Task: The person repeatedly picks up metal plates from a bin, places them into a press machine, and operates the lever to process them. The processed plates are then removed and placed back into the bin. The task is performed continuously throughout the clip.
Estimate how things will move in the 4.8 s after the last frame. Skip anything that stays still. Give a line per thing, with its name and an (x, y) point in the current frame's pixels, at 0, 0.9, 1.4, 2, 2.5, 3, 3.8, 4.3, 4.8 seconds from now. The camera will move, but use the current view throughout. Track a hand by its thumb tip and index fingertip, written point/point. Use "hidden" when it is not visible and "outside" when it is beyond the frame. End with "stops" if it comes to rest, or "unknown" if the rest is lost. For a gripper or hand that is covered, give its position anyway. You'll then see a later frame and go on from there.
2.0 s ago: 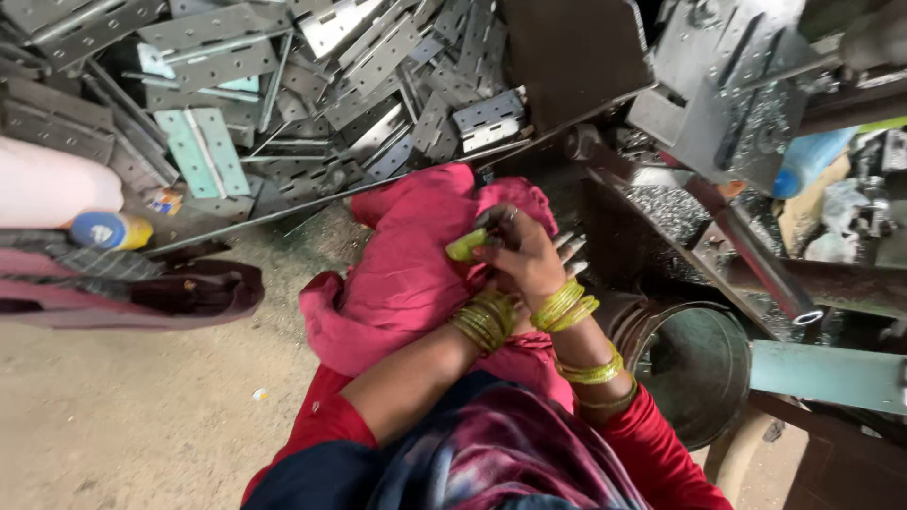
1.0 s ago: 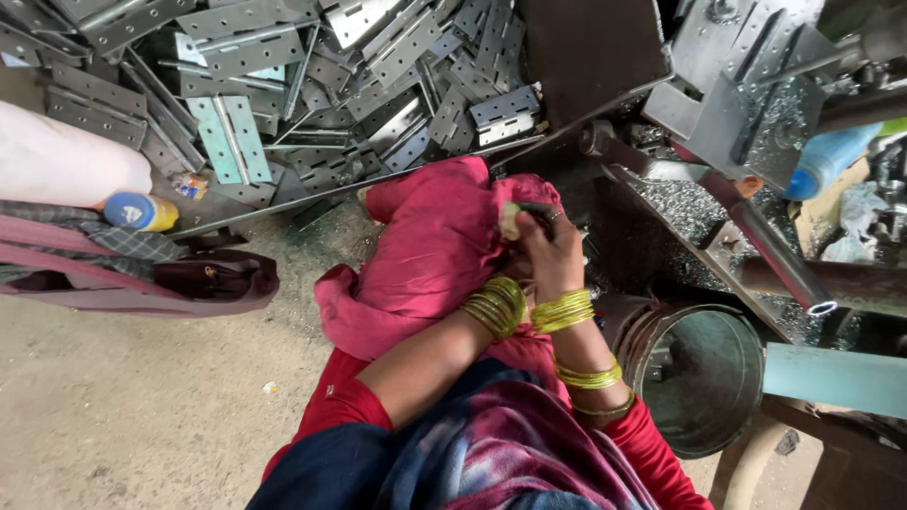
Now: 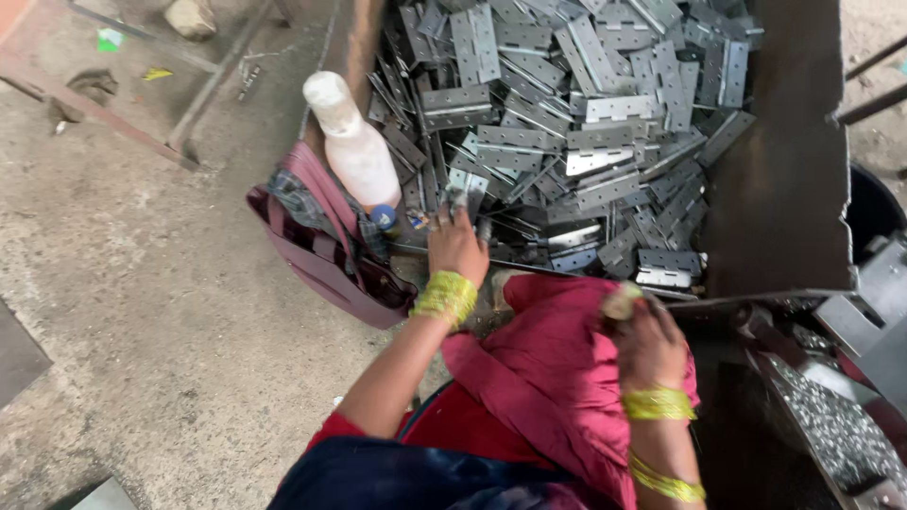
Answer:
small yellowish rag: (621, 302) (459, 250) (451, 251) (439, 251) stops
bent metal press lever: (857, 397) (857, 397) (857, 397) outside outside (820, 470) (816, 461) (809, 465) (800, 459)
shiny greenish steel hinge: (465, 191) (444, 175) (408, 194) (750, 336) (887, 352) outside outside outside outside
grey steel hinge: hidden hidden (416, 223) (756, 355) outside stops
left hand: (489, 241)/(469, 206) (421, 171)/(423, 163) (397, 220)/(401, 188) (714, 332)/(725, 318) (842, 393)/(836, 370) (853, 364)/(829, 356) (878, 331)/(881, 306) (863, 341)/(866, 325) (896, 325)/(881, 308)
right hand: (642, 308)/(636, 297) (458, 264)/(465, 238) (434, 254)/(435, 241) outside (827, 507)/(847, 491) (734, 481)/(764, 489) (747, 483)/(756, 496) (733, 488)/(737, 494) (714, 472)/(728, 488)

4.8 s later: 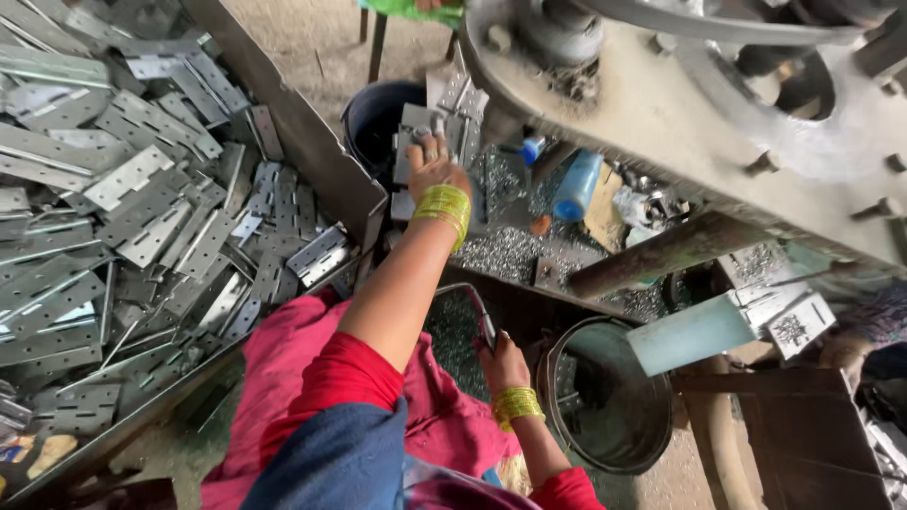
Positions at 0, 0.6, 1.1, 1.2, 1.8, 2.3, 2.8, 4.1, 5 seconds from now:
bent metal press lever: (476, 302) (493, 282) (482, 266) (481, 266) (481, 285) (485, 280) (479, 287) (492, 257) (503, 278)
grey steel hinge: (506, 184) (502, 167) (461, 201) (463, 190) (461, 175) (457, 149) stops
grey steel hinge: hidden hidden hidden hidden hidden hidden hidden (117, 200) (465, 210)
left hand: (457, 177)/(448, 171) (492, 192)/(493, 181) (454, 232)/(451, 232) (456, 220)/(453, 225) (454, 223)/(452, 224) (450, 196)/(448, 195) (458, 183)/(445, 174) (154, 217)/(115, 193) (488, 234)/(478, 211)
right hand: (478, 342)/(495, 341) (514, 271)/(537, 252) (492, 280)/(512, 260) (488, 287)/(511, 267) (488, 326)/(506, 323) (488, 321)/(507, 318) (488, 330)/(506, 322) (514, 253)/(529, 256) (509, 276)/(522, 268)

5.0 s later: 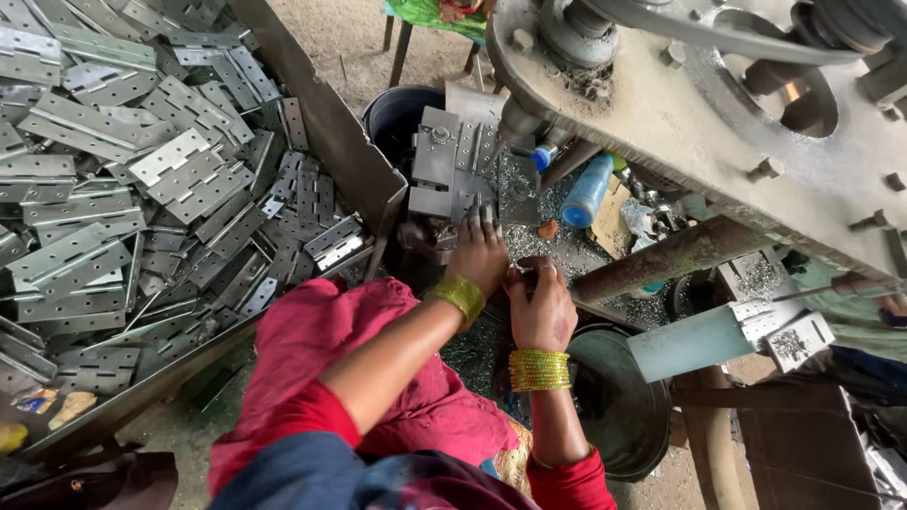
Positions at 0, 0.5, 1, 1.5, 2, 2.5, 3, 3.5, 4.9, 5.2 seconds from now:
bent metal press lever: (510, 278) (501, 277) (493, 277) (489, 289) (482, 300) (479, 303) (502, 266) (499, 269) (478, 304) (487, 287)
grey steel hinge: (476, 149) (477, 135) (479, 129) (485, 111) hidden hidden hidden hidden hidden hidden
grey steel hinge: (478, 210) (475, 182) (474, 173) (474, 154) (482, 109) (472, 108) hidden hidden hidden hidden
grey steel hinge: (520, 191) (520, 191) (520, 191) (520, 191) (520, 191) (509, 207) (498, 224) (455, 207) (469, 159) (473, 147)
left hand: (498, 234)/(490, 211) (479, 220)/(469, 223) (473, 211)/(464, 216) (467, 187)/(463, 175) (469, 201)/(465, 187) (465, 184)/(459, 169) (459, 219)/(466, 209) (457, 236)/(458, 211) (459, 193)/(460, 178) (466, 191)/(462, 179)
right hand: (517, 273)/(530, 267) (504, 295)/(520, 285) (495, 318)/(513, 316) (496, 323)/(515, 323) (490, 331)/(504, 330) (475, 340)/(492, 345) (512, 272)/(531, 262) (516, 275)/(534, 267) (483, 330)/(501, 335) (493, 326)/(508, 325)

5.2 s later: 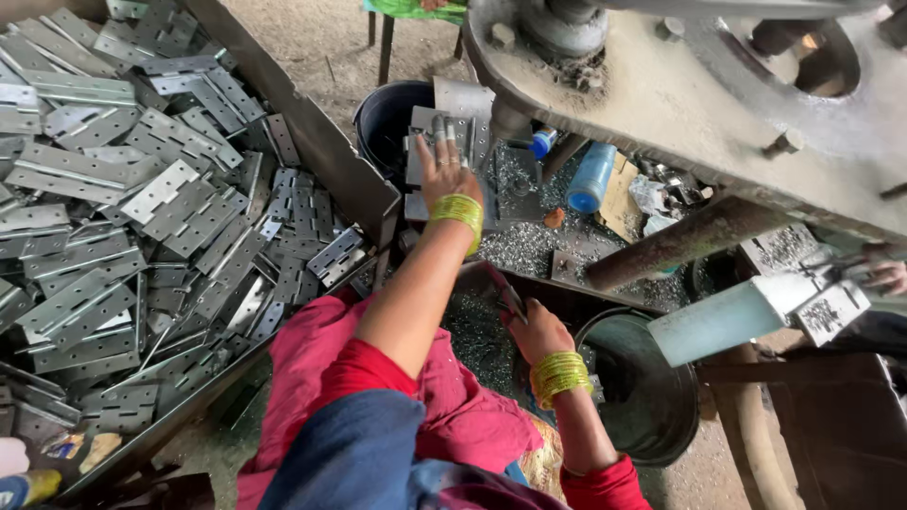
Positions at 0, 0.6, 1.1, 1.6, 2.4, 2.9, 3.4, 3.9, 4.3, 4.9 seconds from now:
grey steel hinge: hidden hidden hidden hidden (258, 219) (274, 240) (257, 239) (467, 197) (469, 198) (467, 185)
left hand: (465, 186)/(460, 174) (371, 254)/(373, 236) (325, 255)/(313, 243) (328, 264)/(297, 239) (266, 221)/(264, 212) (272, 234)/(273, 226) (282, 252)/(264, 245) (496, 222)/(485, 206) (462, 227)/(455, 224) (466, 212)/(463, 203)
right hand: (507, 321)/(522, 318) (542, 295)/(548, 287) (535, 278)/(549, 273) (529, 282)/(542, 274) (526, 279)/(537, 275) (524, 283)/(536, 276) (520, 285)/(530, 281) (512, 296)/(522, 289) (499, 298)/(513, 286) (503, 321)/(517, 317)

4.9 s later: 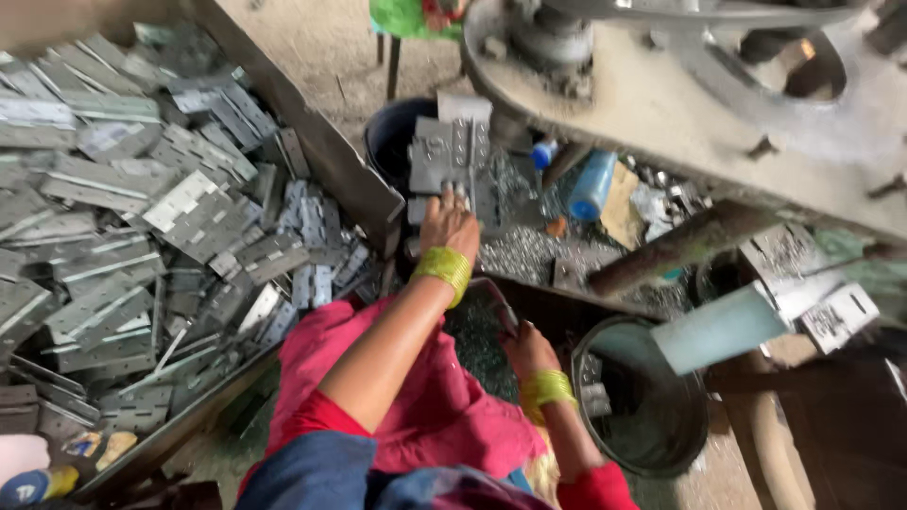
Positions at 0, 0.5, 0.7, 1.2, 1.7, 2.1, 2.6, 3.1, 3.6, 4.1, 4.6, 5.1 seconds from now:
bent metal press lever: (497, 295) (505, 285) (496, 301) (497, 301) (499, 268) (501, 271) (496, 298) (496, 300) (497, 298) (502, 289) (504, 285) (507, 294)
grey steel hinge: (472, 143) (472, 125) (472, 113) hidden hidden hidden hidden hidden hidden hidden hidden hidden
grey steel hinge: (471, 195) (468, 171) (471, 159) (470, 134) hidden hidden hidden hidden hidden hidden hidden hidden
grey steel hinge: (519, 195) (519, 195) (519, 195) (519, 195) (495, 218) (472, 201) (471, 192) (466, 188) (465, 176) (460, 156) (471, 152) (471, 152)
left hand: (469, 221)/(466, 213) (468, 200)/(461, 188) (469, 202)/(462, 190) (474, 188)/(469, 172) (470, 223)/(479, 212) (488, 216)/(475, 211) (481, 218)/(469, 208) (472, 223)/(466, 218) (469, 202)/(464, 195) (466, 199)/(465, 181) (451, 211)/(453, 182) (273, 242)/(270, 236)
right hand: (507, 329)/(521, 326) (507, 320)/(525, 318) (504, 328)/(523, 326) (502, 337)/(517, 336) (520, 269)/(546, 248) (520, 274)/(542, 257) (502, 324)/(519, 317) (501, 334)/(518, 338) (501, 333)/(518, 333) (509, 330)/(525, 326) (511, 332)/(528, 332) (513, 335)/(531, 335)

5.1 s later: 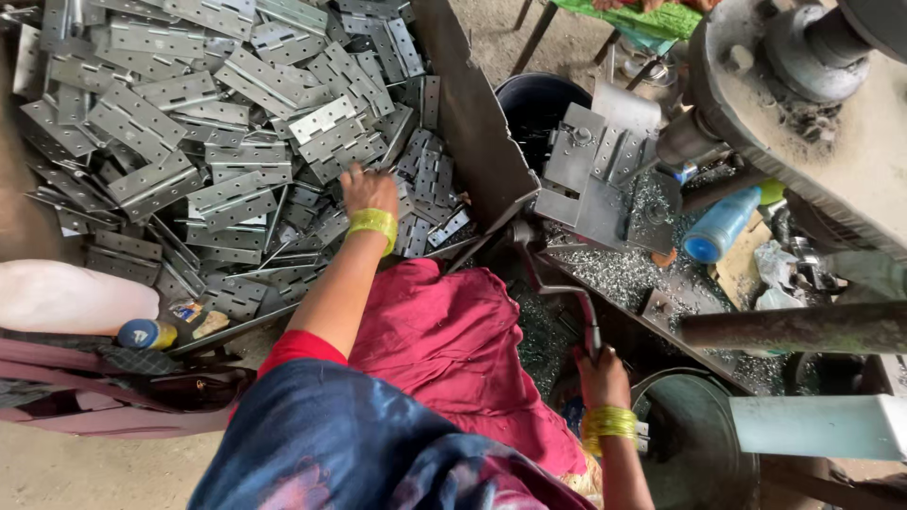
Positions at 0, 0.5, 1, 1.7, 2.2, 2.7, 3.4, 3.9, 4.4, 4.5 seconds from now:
bent metal press lever: (585, 305) (577, 300) (592, 295) (579, 309) (581, 304) (586, 301) (608, 298) (603, 299) (577, 306) (581, 302)
grey steel hinge: (616, 154) (616, 154) (616, 154) (626, 131) (630, 121) (628, 95) hidden hidden hidden hidden
grey steel hinge: (371, 184) (528, 251) (595, 209) (603, 179) (605, 173) (611, 151) hidden hidden hidden hidden
grey steel hinge: hidden (532, 270) (651, 211) (651, 211) (651, 211) (651, 211) (592, 226) (594, 211) (592, 193) (594, 191)
left hand: (383, 181)/(380, 174) (527, 246)/(532, 233) (583, 244)/(577, 249) (594, 216)/(589, 202) (599, 220)/(596, 201) (596, 200)/(594, 181) (578, 237)/(587, 221) (595, 237)/(586, 222) (588, 225)/(582, 215) (593, 228)/(587, 215)
right hand: (579, 348)/(595, 353) (570, 343)/(585, 346) (586, 327)/(612, 327) (582, 336)/(596, 337) (586, 338)/(597, 340) (580, 342)/(598, 346) (637, 301)/(687, 288) (625, 300)/(651, 299) (570, 344)/(589, 350) (576, 341)/(594, 345)

